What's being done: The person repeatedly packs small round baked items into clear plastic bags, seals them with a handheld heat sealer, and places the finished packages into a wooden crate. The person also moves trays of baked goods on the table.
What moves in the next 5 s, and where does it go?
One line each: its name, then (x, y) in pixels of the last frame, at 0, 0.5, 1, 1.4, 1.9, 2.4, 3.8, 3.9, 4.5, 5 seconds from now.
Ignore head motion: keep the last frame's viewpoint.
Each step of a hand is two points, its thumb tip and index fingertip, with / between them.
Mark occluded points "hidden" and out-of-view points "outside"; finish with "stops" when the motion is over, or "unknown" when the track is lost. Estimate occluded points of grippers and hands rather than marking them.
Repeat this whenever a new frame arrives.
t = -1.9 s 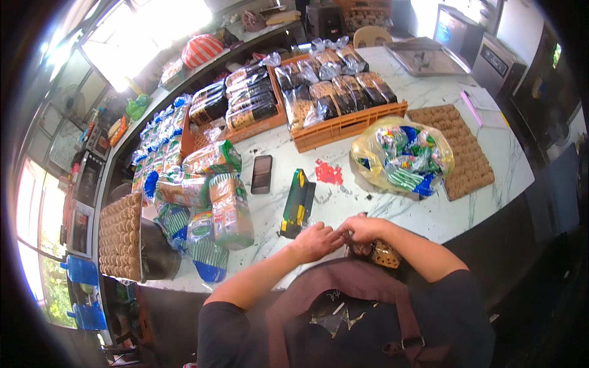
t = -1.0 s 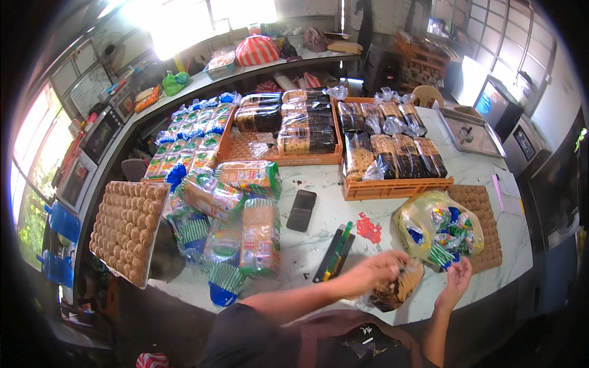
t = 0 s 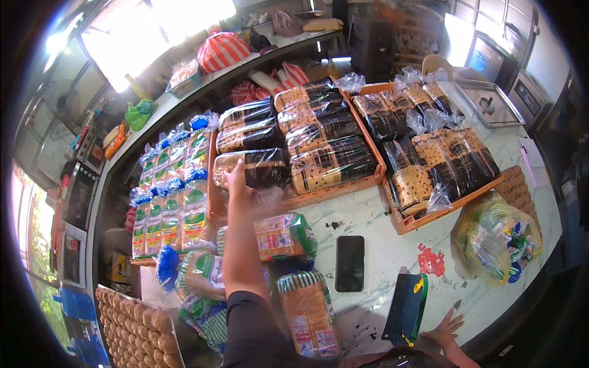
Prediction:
bread loaf in black and clear wrapper: (251, 169) (255, 165) (252, 173) (253, 154) (254, 159) stops
bread loaf in green-striped wrapper with blue top: (308, 316) (308, 316) (308, 316) (308, 316) (308, 316) (308, 316) (310, 318) (311, 323) outside outside
left hand: (240, 159)/(228, 167) (233, 169)/(246, 171) (234, 183)/(238, 178) (250, 156)/(236, 174) (318, 173)/(320, 161) (341, 347)/(338, 336) (308, 275)/(291, 277) (309, 280)/(292, 282) outside/(313, 361) unknown
right hand: (419, 338)/(456, 311) (422, 340)/(459, 313) (421, 341)/(458, 314) (421, 342)/(457, 315) (410, 332)/(445, 307) (442, 331)/(437, 315) (460, 336)/(459, 334) (458, 338)/(458, 335) (455, 339)/(454, 334) (493, 346)/(493, 330)

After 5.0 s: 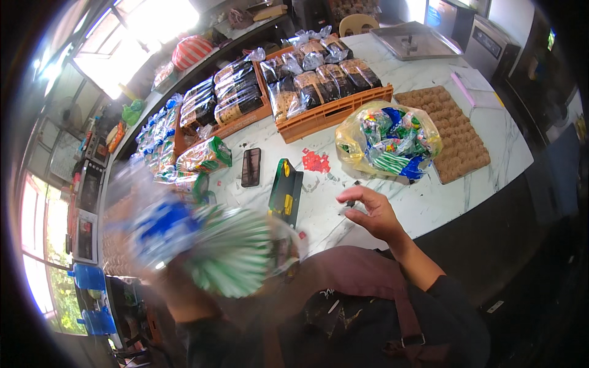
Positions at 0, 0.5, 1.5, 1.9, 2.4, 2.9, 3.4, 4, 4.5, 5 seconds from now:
bread loaf in green-striped wrapper with blue top: (235, 248) (352, 193) (357, 215) (360, 222) (349, 224) (369, 194) (366, 179) (353, 189) (358, 190) (369, 171)
yellow plastic bag of wrappers: (388, 141) (388, 141) (388, 141) (388, 141) (388, 141) (388, 141) (388, 141) (388, 141) (388, 141) (377, 152)
small red bread clip: hidden (333, 165) hidden hidden (319, 188) hidden hidden hidden hidden hidden
left hand: (191, 236)/(174, 228) (329, 158)/(326, 150) (341, 204)/(343, 191) (349, 203)/(349, 199) (315, 190)/(311, 192) (315, 222)/(315, 222) (320, 167)/(317, 161) (308, 189)/(312, 177) (374, 144)/(377, 143) (341, 169)/(340, 169)
right hand: (346, 221)/(342, 200) (346, 161)/(338, 159) (351, 198)/(351, 184) (371, 206)/(359, 205) (379, 252)/(375, 248) (404, 206)/(399, 200) (386, 207)/(376, 197) (349, 209)/(335, 168) (347, 231)/(332, 204) (394, 208)/(371, 175)

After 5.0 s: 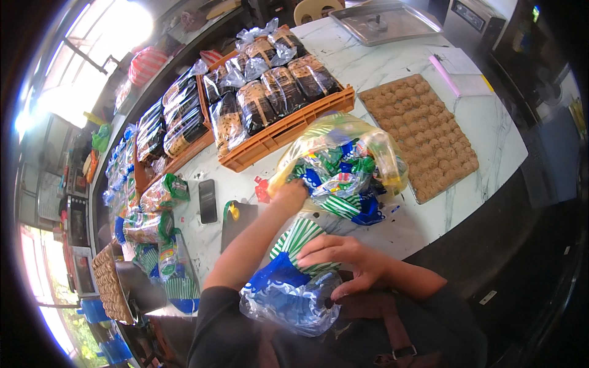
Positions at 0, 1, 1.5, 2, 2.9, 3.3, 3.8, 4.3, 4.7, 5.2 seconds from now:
bread loaf in green-striped wrapper with blue top: (300, 256) (312, 251) (322, 247) (316, 244) stops
black and clear plastic bread bag: hidden hidden hidden hidden (304, 184) (286, 170) (243, 237) (262, 243) stops
yellow plastic bag of wrappers: (341, 168) (350, 162) (351, 159) (337, 162) (339, 163) (338, 157) (333, 163) (336, 165) (339, 158) (328, 163)
crumpled green and blue bread wrapper: hidden hidden hidden (349, 194) (349, 194) (349, 194) (349, 194) (371, 225) (291, 186) (313, 172)
left hand: (299, 196)/(299, 195) (322, 192)/(321, 189) (325, 181)/(324, 178) (303, 179)/(303, 175) (298, 189)/(297, 184) (261, 175)/(263, 171) (221, 176)/(221, 183) (289, 185)/(287, 185) (282, 172)/(286, 175) (261, 180)/(263, 184)
right hand: (330, 301)/(301, 264) (345, 221)/(336, 214) (349, 209)/(341, 199) (314, 203)/(311, 180) (312, 209)/(302, 191) (310, 203)/(307, 186) (341, 217)/(320, 201) (382, 219)/(370, 213) (305, 188)/(308, 172) (308, 144)/(307, 134)

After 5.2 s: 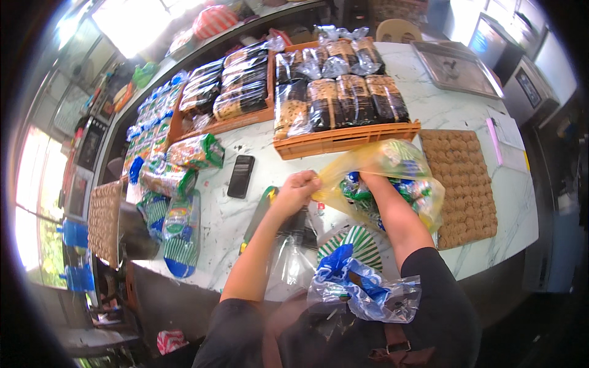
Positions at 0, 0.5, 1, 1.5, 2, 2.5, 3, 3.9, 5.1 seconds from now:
black and clear plastic bread bag: (294, 244) (270, 202) (261, 232) (200, 296) (184, 327) (181, 322) (191, 324) (205, 325) (184, 360)
left hand: (316, 178)/(316, 183) (212, 168)/(216, 166) (214, 195)/(217, 193) (193, 261)/(205, 252) (189, 287)/(193, 282) (195, 302)/(194, 299) (200, 304)/(197, 300) (197, 299)/(193, 294) (193, 334)/(199, 327)
right hand: (358, 159)/(360, 148) (374, 196)/(367, 180) (320, 364)/(304, 357) (226, 247)/(227, 248) (192, 283)/(197, 280) (196, 305)/(199, 298) (214, 302)/(218, 303) (242, 294)/(245, 299) (205, 358)/(211, 353)

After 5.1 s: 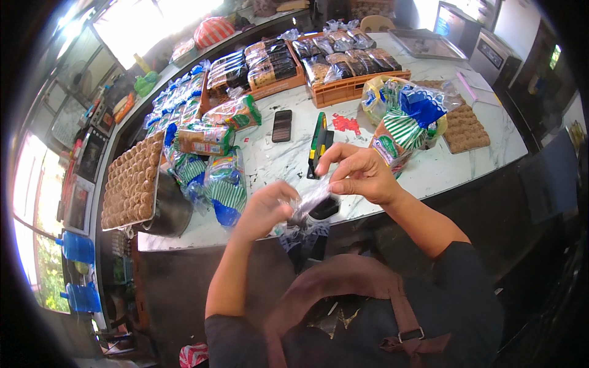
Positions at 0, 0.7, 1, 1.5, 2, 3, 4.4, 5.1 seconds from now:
black and clear plastic bread bag: (311, 212) (302, 225) (305, 241) (277, 252) (274, 250) (260, 172) (306, 185) (322, 228)
left hand: (294, 215)/(295, 213) (280, 228)/(273, 219) (232, 196)/(251, 187) (195, 182)/(214, 175) (193, 222)/(230, 179) (243, 184)/(260, 163) (259, 185)/(277, 171) (254, 176)/(292, 180)
right hand: (342, 188)/(343, 188) (318, 187)/(311, 195) (308, 229)/(307, 232) (280, 255)/(275, 255) (289, 240)/(249, 206) (336, 162)/(293, 134) (361, 213)/(312, 154) (396, 199)/(351, 204)

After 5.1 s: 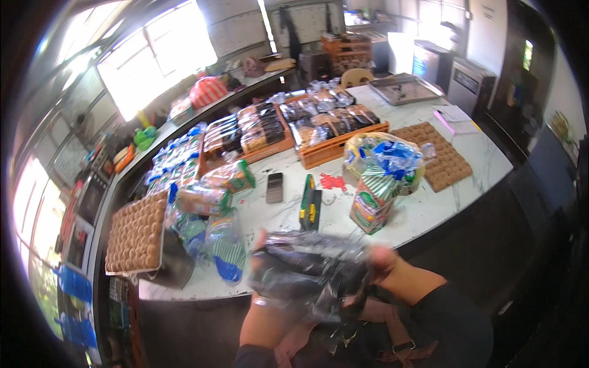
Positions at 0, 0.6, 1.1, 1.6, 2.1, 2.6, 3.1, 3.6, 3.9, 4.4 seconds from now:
bread loaf in green-striped wrapper with blue top: (375, 198) (375, 198) (375, 198) (375, 198) (375, 198) (375, 198) (375, 198) (375, 209) (364, 211) (374, 210)
black and clear plastic bread bag: (310, 274) (378, 269) (411, 216) (404, 198) (401, 206) (381, 199) (382, 213) (381, 227) (366, 231) (374, 206)
left hand: (251, 235)/(283, 237) (333, 208)/(339, 222) (388, 187)/(388, 182) (383, 173)/(378, 173) (367, 197)/(368, 200) (346, 191)/(348, 192) (346, 205)/(351, 210) (352, 237)/(357, 231) (345, 241)/(349, 236) (347, 208)/(349, 204)
right hand: (369, 244)/(331, 252) (399, 240)/(393, 254) (426, 187)/(423, 191) (401, 165)/(391, 165) (400, 181)/(401, 185) (375, 169)/(378, 173) (383, 186)/(375, 192) (397, 207)/(387, 214) (388, 214)/(380, 220) (384, 194)/(375, 195)

